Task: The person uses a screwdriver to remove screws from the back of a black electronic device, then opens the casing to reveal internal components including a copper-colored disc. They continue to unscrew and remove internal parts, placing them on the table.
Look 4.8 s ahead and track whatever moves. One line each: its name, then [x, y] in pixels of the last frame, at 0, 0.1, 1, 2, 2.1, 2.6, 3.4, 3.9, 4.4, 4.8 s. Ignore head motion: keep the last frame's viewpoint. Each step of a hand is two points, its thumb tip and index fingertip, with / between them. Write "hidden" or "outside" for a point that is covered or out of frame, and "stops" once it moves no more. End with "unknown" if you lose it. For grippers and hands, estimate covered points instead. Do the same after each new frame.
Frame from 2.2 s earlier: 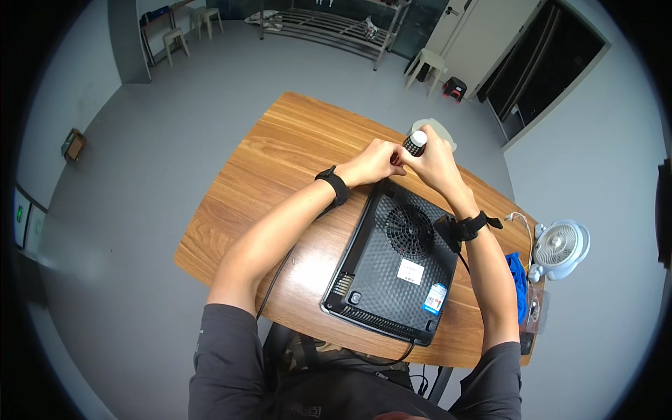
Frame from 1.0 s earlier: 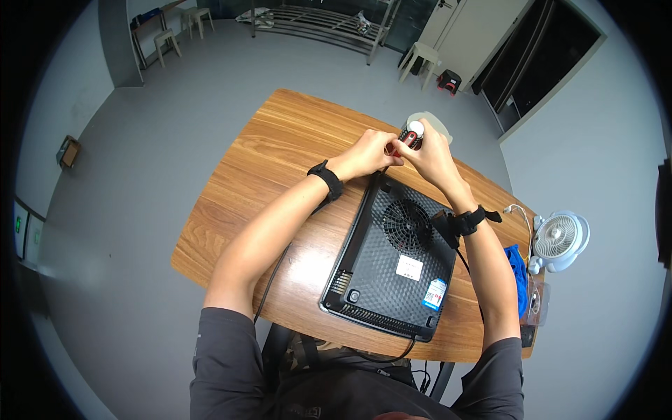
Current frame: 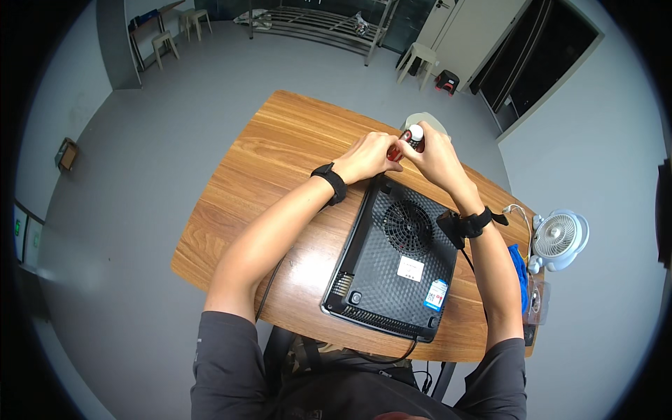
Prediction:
red and black screwdriver: [406, 144] [408, 147] [409, 147] [408, 142] [408, 143] [409, 143] [406, 140] [411, 130] [414, 137] [420, 143]
left hand: [398, 163]/[392, 152] [401, 167]/[396, 155] [402, 169]/[393, 156] [401, 168]/[391, 156] [402, 168]/[391, 155] [403, 169]/[391, 155] [402, 164]/[389, 151] [411, 156]/[393, 142] [378, 174]/[377, 172] [375, 171]/[374, 171]
right hand: [400, 145]/[416, 144] [405, 148]/[417, 144] [400, 145]/[416, 133] [397, 148]/[415, 141] [395, 147]/[414, 142] [399, 146]/[414, 142] [395, 143]/[410, 138] [401, 131]/[414, 126] [407, 132]/[417, 131] [412, 142]/[423, 141]

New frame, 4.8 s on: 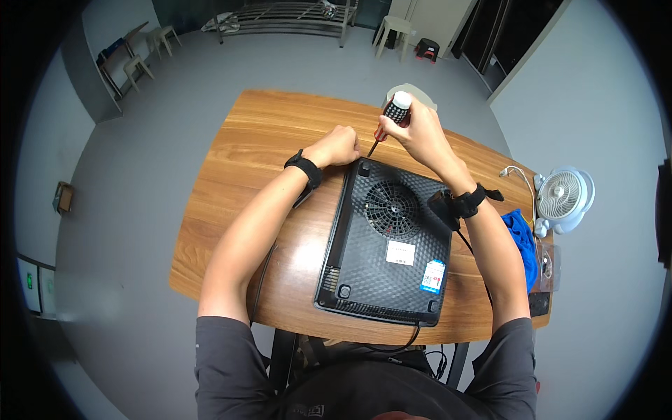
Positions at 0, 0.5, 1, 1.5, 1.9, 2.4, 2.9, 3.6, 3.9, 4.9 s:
red and black screwdriver: [391, 117] [396, 116] [375, 113] [364, 122] [361, 130] [365, 129] [368, 135] [371, 130] [367, 128] [368, 125]
left hand: [354, 154]/[353, 154] [346, 156]/[347, 156] [324, 161]/[330, 159] [328, 170]/[333, 164] [328, 160]/[334, 158] [330, 159]/[336, 156] [356, 155]/[360, 148] [367, 153]/[357, 140] [367, 149]/[358, 135] [364, 153]/[355, 137]
right hand: [380, 118]/[393, 114] [387, 115]/[397, 113] [367, 116]/[377, 112] [355, 131]/[366, 121] [351, 141]/[362, 128] [354, 139]/[368, 126] [355, 144]/[365, 130] [364, 134]/[379, 121] [365, 133]/[369, 112] [358, 133]/[370, 108]

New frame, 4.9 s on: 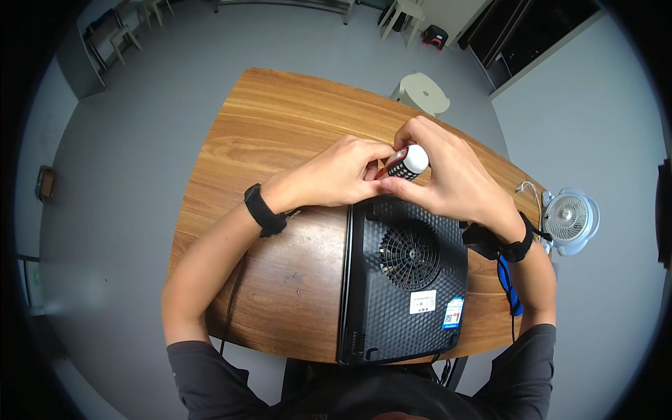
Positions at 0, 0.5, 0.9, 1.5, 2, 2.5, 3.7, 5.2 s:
red and black screwdriver: [399, 165] [396, 168] [397, 162] [397, 161] [397, 158] [396, 167] [447, 146] [486, 239]
left hand: [391, 198]/[378, 172] [390, 194]/[379, 172] [390, 182]/[377, 163] [380, 189]/[373, 172] [381, 191]/[376, 170] [380, 201]/[368, 181] [367, 192]/[368, 174] [334, 220]/[338, 187]
right hand: [391, 180]/[407, 145] [386, 183]/[399, 153] [384, 176]/[403, 155] [385, 177]/[399, 151] [387, 177]/[404, 145] [395, 182]/[401, 148] [440, 135]/[455, 126] [460, 195]/[476, 180]

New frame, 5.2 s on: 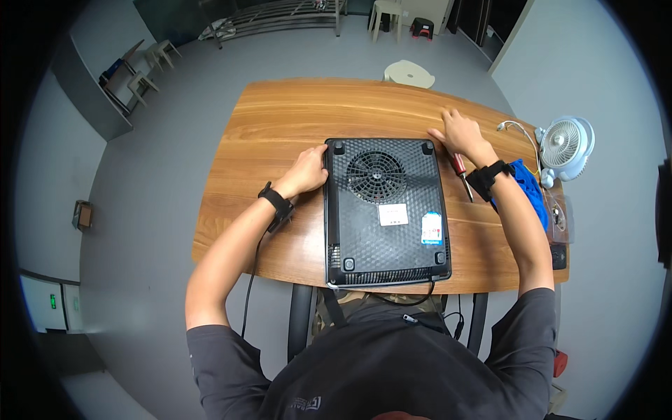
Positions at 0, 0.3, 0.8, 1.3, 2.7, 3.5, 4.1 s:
left hand: [322, 169]/[323, 146] [319, 171]/[322, 146] [320, 175]/[319, 145] [319, 176]/[320, 146] [354, 156]/[339, 169] [356, 166]/[347, 177] [360, 165]/[347, 176]
right hand: [426, 133]/[442, 120] [342, 251]/[337, 222] [346, 285]/[326, 266] [347, 289]/[326, 285] [331, 287]/[320, 277] [328, 139]/[334, 140] [326, 129]/[335, 137]

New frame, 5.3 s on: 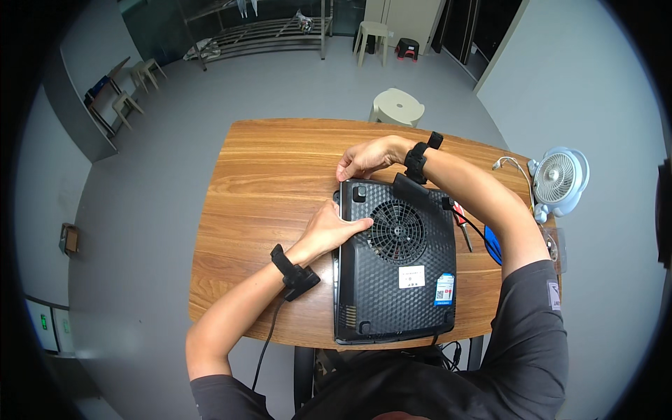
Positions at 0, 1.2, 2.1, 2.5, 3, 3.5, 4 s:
black induction cooker body: [396, 260] [397, 262] [498, 265] [504, 264] [485, 250] [495, 248] [414, 257]
left hand: [370, 223]/[357, 218] [371, 221]/[347, 214] [511, 179]/[502, 182] [532, 177]/[511, 183] [419, 212]/[408, 210] [436, 211]/[432, 218] [351, 219]/[351, 225]
right hand: [338, 179]/[339, 183] [342, 173]/[336, 176] [553, 202]/[515, 195] [539, 227]/[527, 204] [527, 214]/[517, 206] [548, 220]/[535, 220] [469, 244]/[456, 230]

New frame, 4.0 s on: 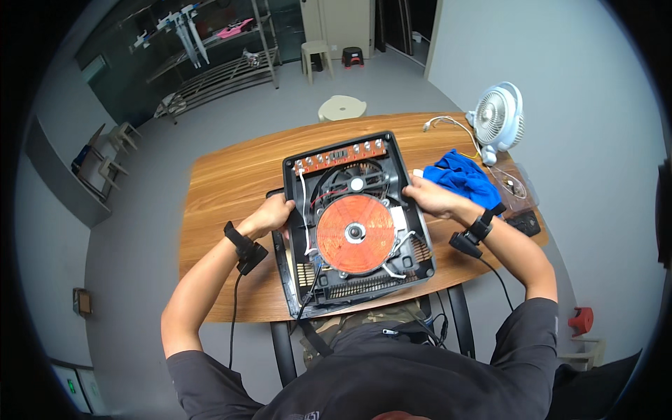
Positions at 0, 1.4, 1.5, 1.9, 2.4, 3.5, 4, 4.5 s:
black induction cooker body: [355, 220] [343, 239] stops
left hand: [293, 202]/[298, 208] [339, 173]/[333, 165] [351, 170]/[347, 165] [370, 160]/[364, 173] [372, 165]/[364, 174] stops
right hand: [401, 193]/[387, 186] [378, 201]/[369, 203] [377, 205]/[370, 202] [374, 197]/[369, 208] [380, 165]/[371, 174] [373, 163]/[364, 164] [372, 166]/[365, 165] [371, 166]/[368, 168]

